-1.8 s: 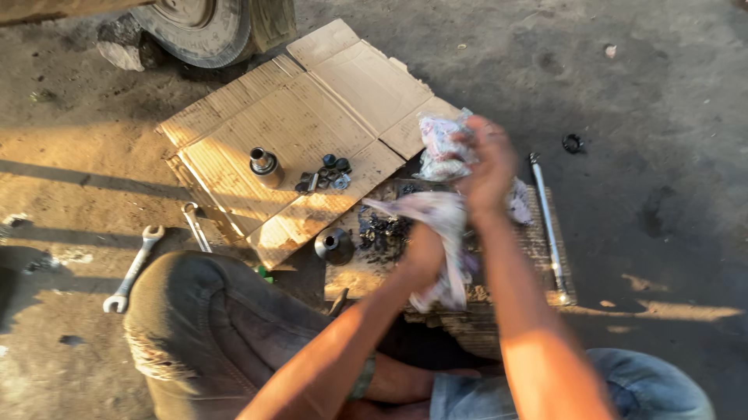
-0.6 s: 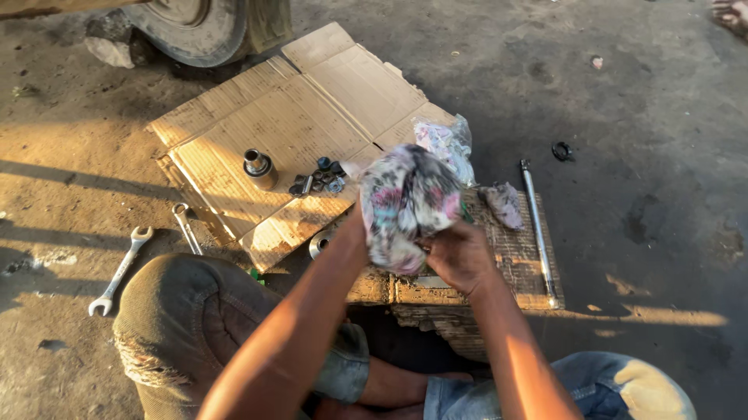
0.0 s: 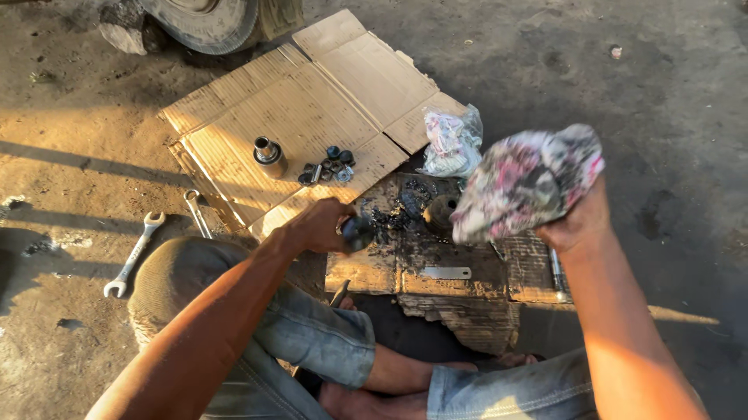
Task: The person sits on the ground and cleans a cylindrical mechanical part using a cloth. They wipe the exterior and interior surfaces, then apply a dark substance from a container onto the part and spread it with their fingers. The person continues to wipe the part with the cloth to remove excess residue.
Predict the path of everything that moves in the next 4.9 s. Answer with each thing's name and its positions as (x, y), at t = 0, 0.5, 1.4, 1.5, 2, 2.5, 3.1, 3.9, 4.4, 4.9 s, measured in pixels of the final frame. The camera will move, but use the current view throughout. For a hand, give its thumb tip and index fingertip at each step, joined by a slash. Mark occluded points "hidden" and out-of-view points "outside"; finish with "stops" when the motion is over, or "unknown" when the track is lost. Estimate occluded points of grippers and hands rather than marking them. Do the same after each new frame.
stained floral cloth: (528, 183) (426, 218) (434, 215) (438, 217) (463, 215) (502, 174) (430, 193) (486, 181) (502, 177) (490, 186)
black ribbed rubber boot: (356, 232) (399, 202) (430, 178) (433, 181) (444, 204) (440, 181) (398, 155) (450, 147) (494, 124) (466, 146)
left hand: (349, 259)/(351, 219) (413, 239)/(420, 181) (413, 202)/(418, 171) (419, 215)/(417, 183) (420, 233)/(421, 205) (420, 178)/(464, 184) (411, 147)/(438, 165) (450, 193)/(435, 162) (416, 189)/(405, 169) (447, 207)/(436, 180)
right hand: (569, 144)/(538, 145) (435, 204)/(430, 194) (444, 197)/(437, 181) (445, 203)/(435, 190) (470, 201)/(459, 194) (515, 164)/(502, 158) (417, 229)/(425, 212) (453, 208)/(459, 180) (495, 174)/(492, 169) (469, 206)/(463, 193)

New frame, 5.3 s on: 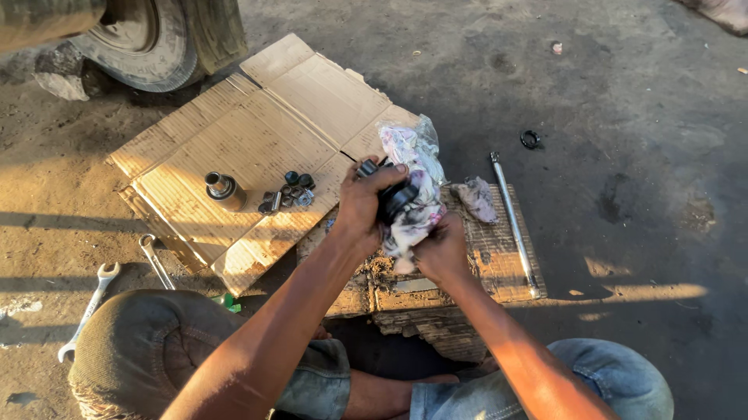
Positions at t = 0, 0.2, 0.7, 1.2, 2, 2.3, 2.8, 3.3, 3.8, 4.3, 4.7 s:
stained floral cloth: (415, 219) (407, 233) (420, 228) (414, 218) (443, 188) (474, 198) (422, 213) (410, 246) (432, 244) (428, 273) (474, 230)
black ribbed rubber boot: (388, 191) (385, 190) (400, 204) (392, 186) (375, 174) (360, 180) (387, 196) (396, 200) (420, 187) (397, 206) (346, 169)
left hand: (400, 171)/(384, 162) (408, 183)/(378, 164) (405, 174)/(407, 174) (406, 161)/(403, 168) (367, 138)/(378, 152) (347, 148)/(364, 158) (387, 164)/(396, 171) (416, 195)/(403, 175) (421, 192)/(429, 185) (397, 206)/(420, 188) (321, 132)/(350, 141)
right hand: (403, 232)/(399, 224) (403, 235)/(397, 220) (401, 236)/(402, 224) (401, 219)/(401, 213) (416, 215)/(425, 189) (472, 191)/(489, 174) (415, 249)/(422, 233) (392, 258)/(393, 231) (411, 236)/(412, 219) (420, 250)/(408, 213) (465, 201)/(451, 213)

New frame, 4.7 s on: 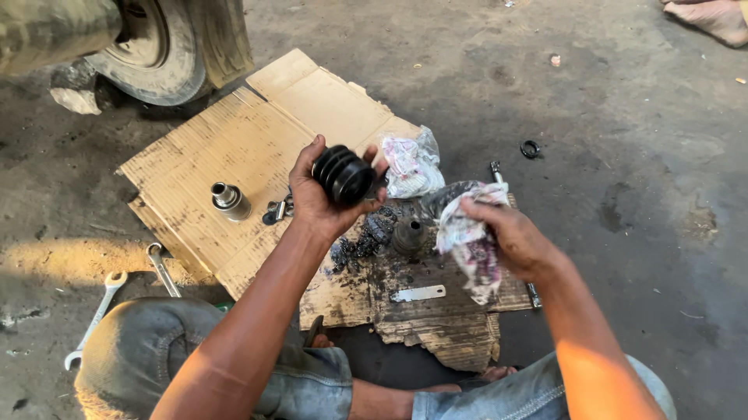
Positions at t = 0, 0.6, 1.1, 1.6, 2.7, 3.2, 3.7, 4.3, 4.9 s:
stained floral cloth: (470, 233) (536, 216) (515, 206) (415, 234) (428, 277) (448, 244) (441, 236) (446, 241) (451, 237)
black ribbed rubber boot: (342, 175) (345, 184) (361, 173) (372, 194) (410, 203) (420, 187) (431, 175) (439, 181) (438, 183)
left hand: (317, 139)/(347, 148) (329, 143)/(354, 157) (338, 145)/(364, 150) (355, 160)/(387, 178) (426, 192)/(415, 182) (434, 144)/(435, 165) (434, 142)/(443, 161) (431, 156)/(449, 160) (439, 146)/(445, 159)
right hand: (460, 205)/(447, 217) (539, 188)/(522, 172) (507, 171)/(497, 157) (383, 238)/(384, 220) (403, 262)/(395, 244) (405, 244)/(402, 222) (412, 231)/(409, 209) (420, 229)/(416, 205) (412, 237)/(408, 210)

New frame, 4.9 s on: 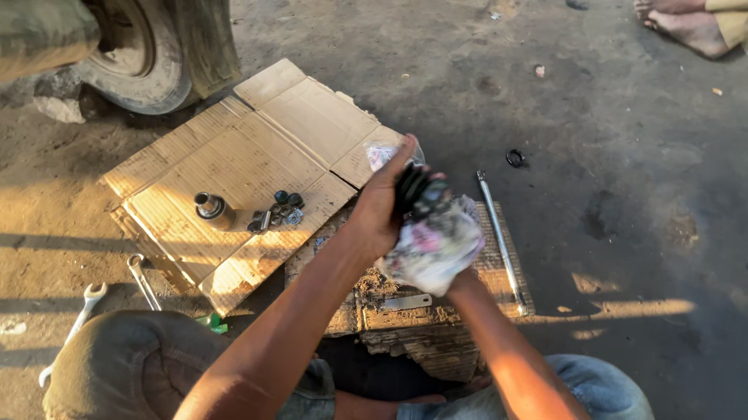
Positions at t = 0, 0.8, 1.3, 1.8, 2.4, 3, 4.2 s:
stained floral cloth: (435, 246) (475, 245) (488, 260) (501, 257) (506, 236) (474, 204) (413, 259)
black ribbed rubber boot: (420, 192) (341, 168) (337, 182) (350, 188) (340, 186) (355, 188) (417, 210)
left hand: (420, 157)/(427, 169) (312, 143)/(347, 147) (309, 150)/(351, 162) (324, 158)/(356, 161) (318, 155)/(347, 165) (337, 154)/(361, 163) (424, 178)/(430, 191)
right hand: (397, 246)/(392, 219) (441, 258)/(433, 231) (493, 287)/(484, 249) (485, 275)/(477, 237) (493, 234)/(472, 214) (506, 197)/(522, 168) (414, 267)/(420, 238)

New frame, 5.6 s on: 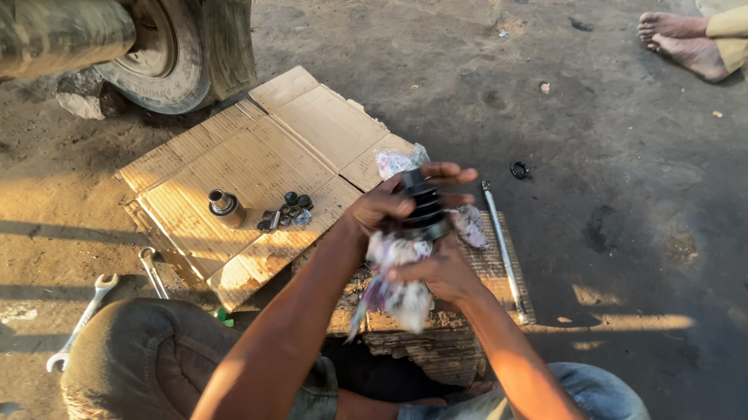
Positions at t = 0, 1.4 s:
black ribbed rubber boot: (420, 205) (393, 205)
left hand: (407, 213)/(445, 182) (385, 209)/(403, 182)
right hand: (390, 268)/(407, 216) (395, 270)/(371, 219)

